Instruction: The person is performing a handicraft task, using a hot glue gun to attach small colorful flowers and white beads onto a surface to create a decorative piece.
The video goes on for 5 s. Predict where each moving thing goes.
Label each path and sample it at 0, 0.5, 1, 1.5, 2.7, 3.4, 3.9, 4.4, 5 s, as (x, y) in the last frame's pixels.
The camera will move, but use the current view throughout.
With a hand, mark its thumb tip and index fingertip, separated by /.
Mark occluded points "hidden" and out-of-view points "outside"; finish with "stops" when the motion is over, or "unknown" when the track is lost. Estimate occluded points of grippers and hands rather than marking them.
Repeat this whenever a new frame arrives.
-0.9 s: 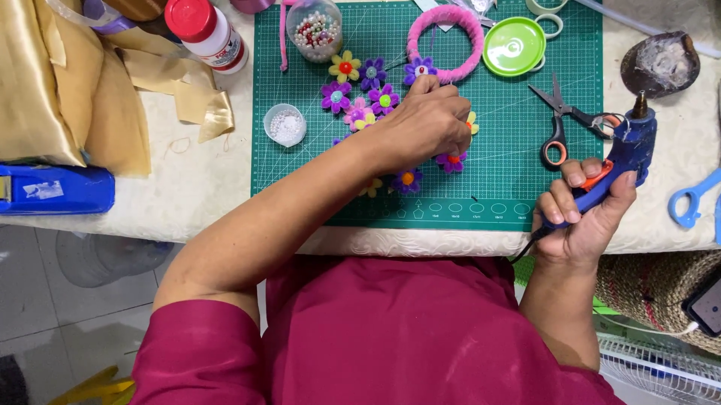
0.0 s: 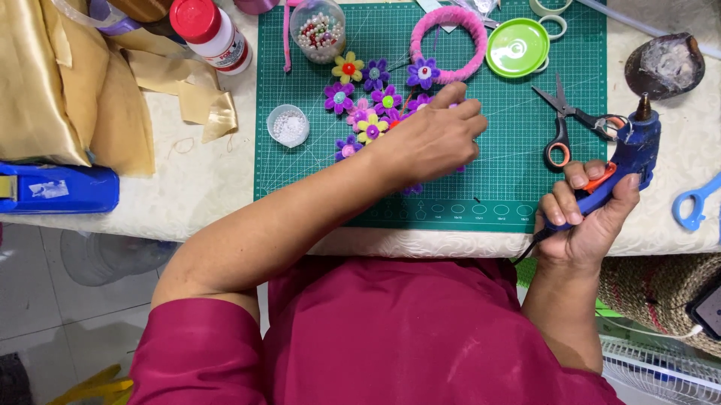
blue hot glue gun: (632, 159) (631, 159) (586, 175) (603, 170) (570, 158) (570, 161) (573, 157) stops
left hand: (472, 148)/(455, 154) (470, 156)/(459, 160) (435, 132)/(435, 142) (456, 160)/(454, 159) (269, 125)/(263, 123) (271, 113)/(267, 125) (274, 116)/(270, 126) (277, 116)/(272, 127) (278, 110)/(274, 125)
right hand: (632, 179)/(596, 176) (631, 179)/(593, 177) (576, 195)/(548, 174) (590, 190)/(554, 182) (568, 182)/(542, 176) stops

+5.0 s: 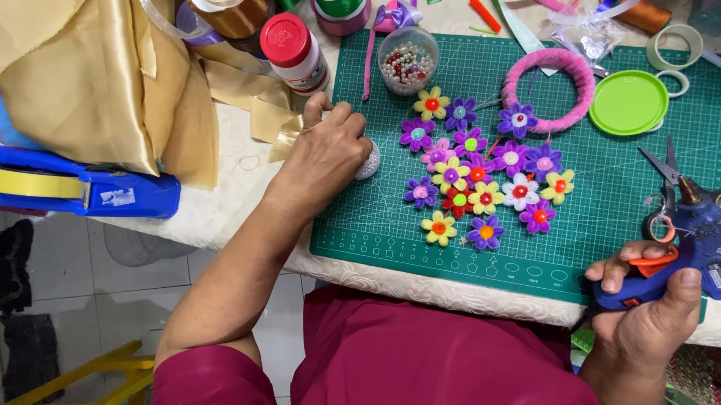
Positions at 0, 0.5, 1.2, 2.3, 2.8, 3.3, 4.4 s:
blue hot glue gun: (697, 242) (703, 242) (556, 265) (564, 263) (586, 257) (586, 249) (553, 275)
small white bead: hidden hidden (449, 210) (493, 229) (493, 232) (494, 232) (460, 217)
left hand: (355, 142)/(349, 158) (359, 145)/(354, 146) (442, 211)/(446, 210) (498, 232)/(495, 227) (497, 232)/(492, 228) (494, 234)/(490, 226) (455, 214)/(459, 212)
right hand: (687, 272)/(645, 253) (687, 272)/(646, 254) (537, 289)/(541, 246) (543, 288)/(516, 261) (573, 288)/(521, 270) (579, 280)/(523, 265) (536, 299)/(542, 260)

